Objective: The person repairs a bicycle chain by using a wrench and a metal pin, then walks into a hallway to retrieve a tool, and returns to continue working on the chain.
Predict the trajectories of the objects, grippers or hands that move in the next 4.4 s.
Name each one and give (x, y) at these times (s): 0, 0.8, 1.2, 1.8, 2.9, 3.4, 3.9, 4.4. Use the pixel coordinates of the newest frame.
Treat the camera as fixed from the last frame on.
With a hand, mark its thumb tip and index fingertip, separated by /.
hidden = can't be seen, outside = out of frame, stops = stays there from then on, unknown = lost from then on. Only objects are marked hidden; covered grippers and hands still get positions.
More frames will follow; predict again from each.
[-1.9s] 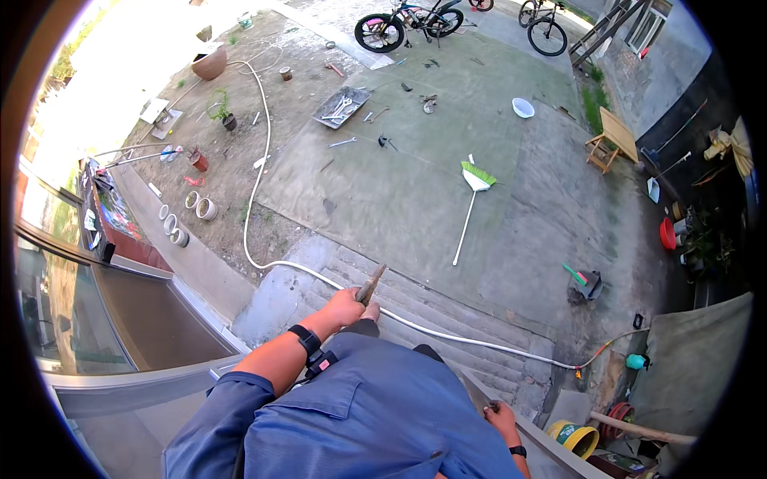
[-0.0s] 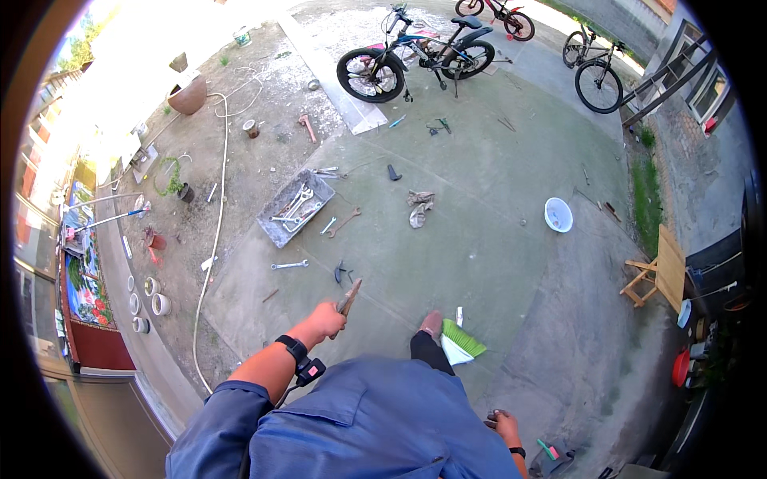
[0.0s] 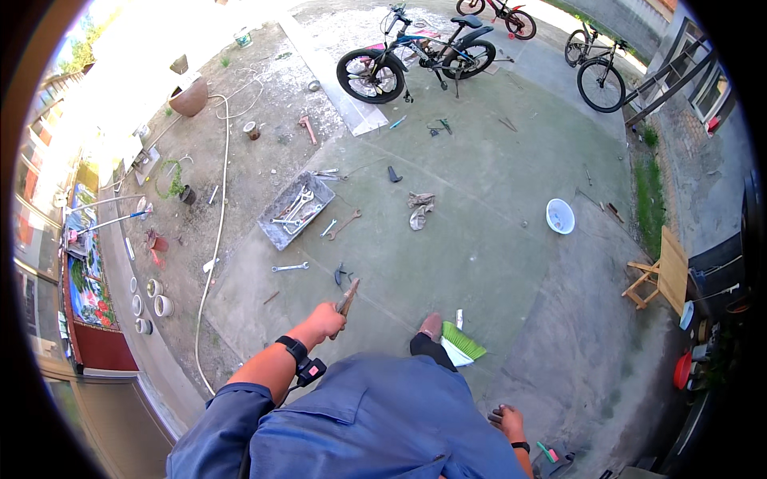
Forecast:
rusty metal pliers: (348, 298) (463, 177) (479, 143) (496, 118) (501, 99) stops
left hand: (342, 323)/(342, 321) (459, 189)/(457, 192) (479, 152)/(479, 155) (501, 124)/(500, 127) (511, 105)/(510, 106) (513, 106)/(511, 108) stops
right hand: (501, 407)/(498, 406) (589, 244)/(585, 248) (595, 205)/(593, 211) (584, 132)/(582, 137) (563, 96)/(562, 101) stops

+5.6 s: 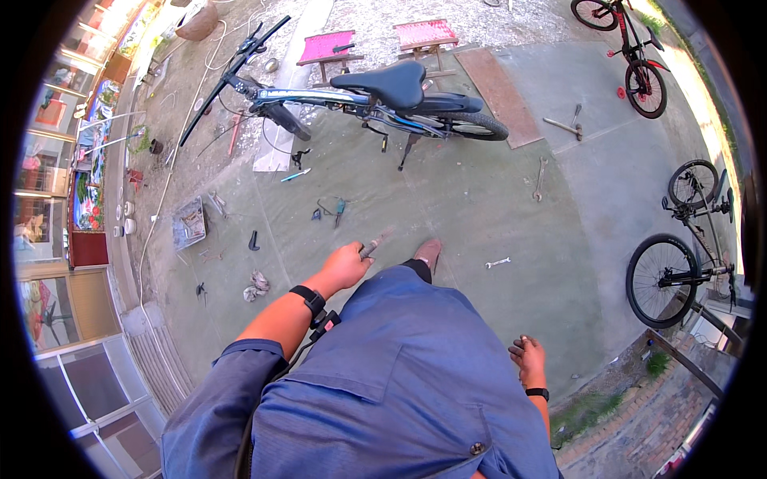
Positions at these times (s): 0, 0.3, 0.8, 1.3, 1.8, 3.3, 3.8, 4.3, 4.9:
rusty metal pliers: (370, 248) (422, 197) (483, 153) (491, 120) (479, 91) (477, 82) (458, 48) (453, 85) (427, 98)
left hand: (369, 262)/(359, 258) (417, 211)/(408, 206) (484, 166)/(472, 164) (498, 128)/(488, 132) (491, 94)/(484, 103) (478, 70)/(486, 80) (454, 41)/(463, 48) (454, 71)/(453, 77) (430, 87)/(429, 89)
right hand: (524, 337)/(521, 335) (552, 302)/(547, 302) (615, 224)/(611, 227) (600, 112)/(597, 116) (569, 71)/(569, 75) (419, 11)/(416, 18) outside (418, 68)/(414, 72) (421, 105)/(414, 108)

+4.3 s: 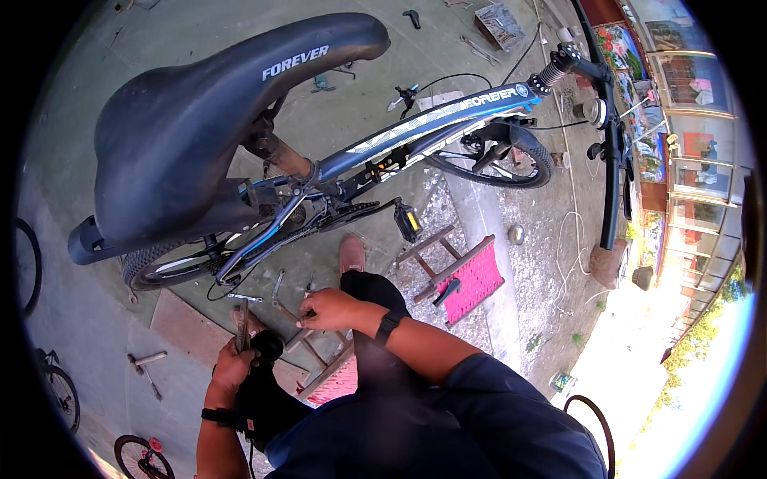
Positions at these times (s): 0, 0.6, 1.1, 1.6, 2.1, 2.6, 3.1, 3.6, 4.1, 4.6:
rusty metal pliers: (242, 329) (274, 289) (275, 304) (276, 324) (217, 304) (251, 302) (256, 297) (256, 297) (253, 287) (253, 288)
left hand: (254, 353)/(253, 344) (280, 308)/(281, 305) (288, 327)/(286, 318) (288, 343)/(284, 330) (238, 320)/(236, 315) (268, 314)/(267, 308) (272, 305)/(270, 299) (271, 303)/(270, 298) (267, 294)/(264, 283) (264, 292)/(266, 287)
right hand: (302, 326)/(309, 317) (273, 270)/(284, 261) (264, 288)/(269, 290) (267, 306)/(271, 301) (257, 291)/(256, 278) (233, 291)/(224, 288) (245, 293)/(238, 278) (255, 289)/(250, 277) (252, 281)/(250, 279) (241, 282)/(240, 280)

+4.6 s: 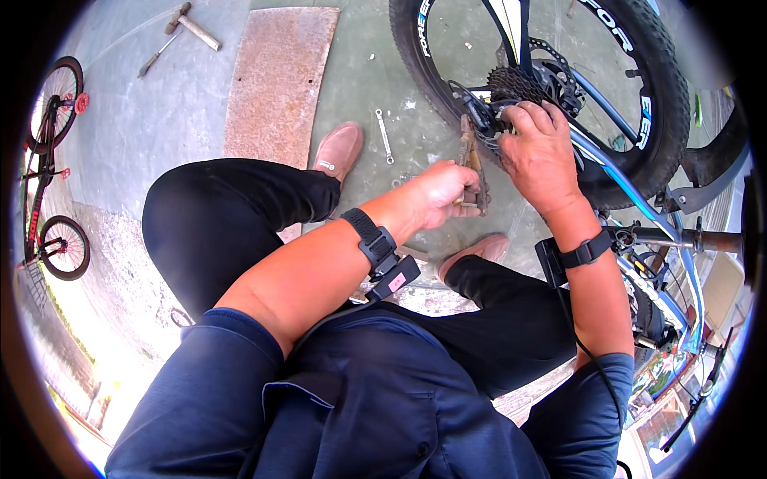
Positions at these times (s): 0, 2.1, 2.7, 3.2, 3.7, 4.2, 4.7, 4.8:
rusty metal pliers: (471, 160) (472, 155) (458, 155) (474, 154) (434, 161) (423, 154) (413, 147) (413, 147)
left hand: (476, 181)/(484, 182) (491, 181)/(496, 186) (465, 163)/(477, 174) (492, 179)/(497, 183) (444, 181)/(440, 183) (464, 120)/(469, 121) (466, 119)/(471, 128) (466, 119)/(471, 129)

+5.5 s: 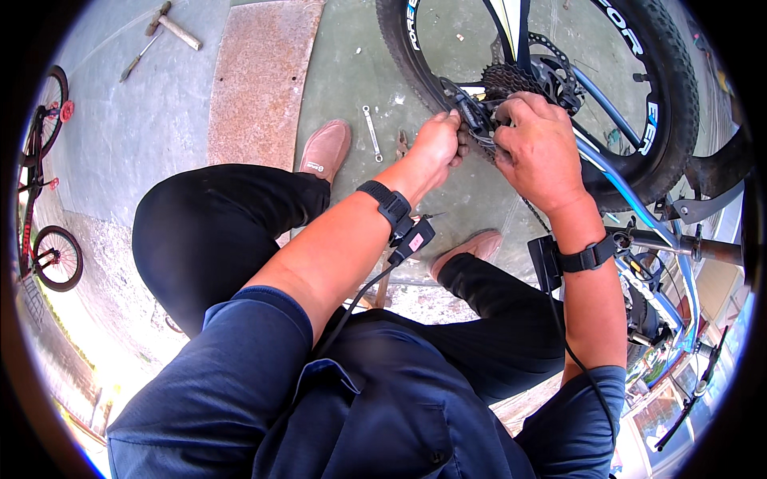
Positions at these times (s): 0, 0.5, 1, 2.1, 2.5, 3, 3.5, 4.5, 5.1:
thin steel gear cable: hidden hidden (477, 141) (457, 142) (448, 148) (442, 148) (438, 152) (439, 153) (438, 161)
left hand: (458, 114)/(465, 125) (456, 114)/(467, 125) (456, 115)/(467, 124) (457, 145)/(460, 141) (444, 154)/(442, 150) (424, 148)/(423, 145) (427, 149)/(426, 142) (430, 152)/(424, 154) (435, 154)/(432, 157)

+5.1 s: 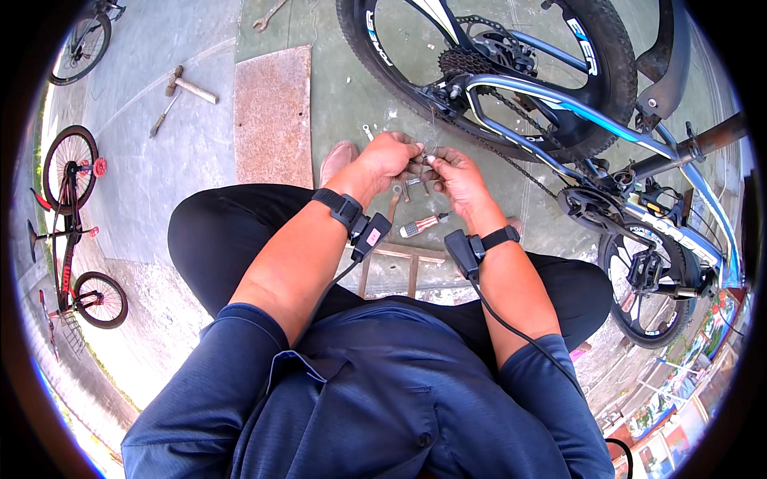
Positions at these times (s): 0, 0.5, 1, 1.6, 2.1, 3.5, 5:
thin steel gear cable: (428, 153) (431, 158) (429, 160) (433, 156) (432, 153) (437, 155) (433, 137)
left hand: (422, 147)/(423, 151) (427, 150)/(424, 151) (426, 150)/(427, 149) (431, 154)/(431, 153) (428, 149)/(427, 153) (431, 163)/(424, 152) (427, 131)/(427, 136)
right hand: (429, 158)/(427, 155) (438, 156)/(434, 153) (438, 156)/(433, 153) (435, 158)/(434, 155) (440, 145)/(440, 140) stops

